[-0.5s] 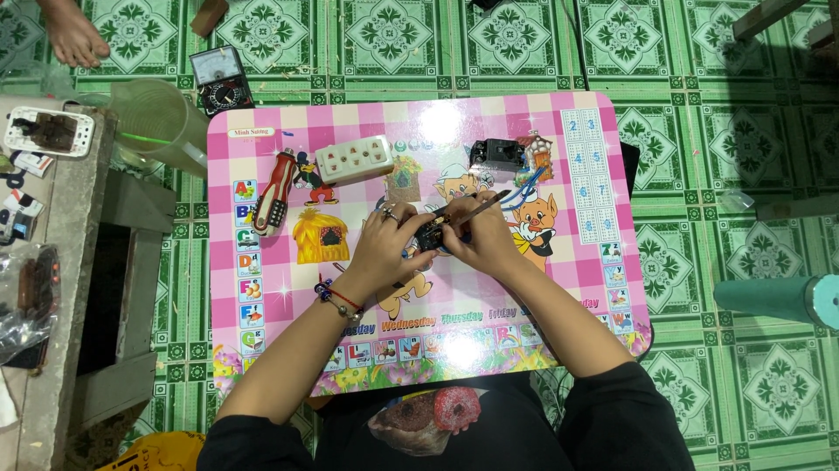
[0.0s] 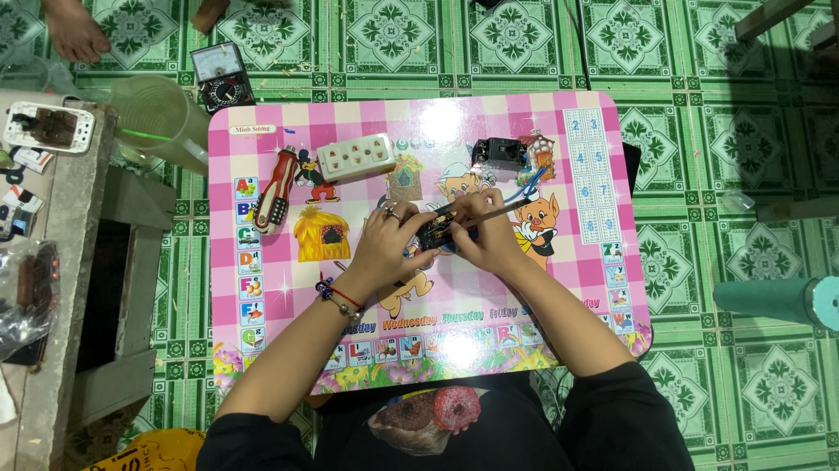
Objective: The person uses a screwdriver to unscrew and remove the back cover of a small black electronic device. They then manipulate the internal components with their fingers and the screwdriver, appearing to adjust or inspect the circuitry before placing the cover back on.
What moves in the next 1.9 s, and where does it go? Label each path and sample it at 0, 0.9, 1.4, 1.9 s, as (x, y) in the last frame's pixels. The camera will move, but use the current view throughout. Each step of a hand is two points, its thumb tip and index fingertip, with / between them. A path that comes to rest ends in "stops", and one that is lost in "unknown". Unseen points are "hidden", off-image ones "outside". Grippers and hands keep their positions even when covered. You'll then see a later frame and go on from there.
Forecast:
left hand: (435, 251)/(433, 217) (430, 233)/(428, 226) (432, 231)/(427, 223) (425, 225)/(429, 218)

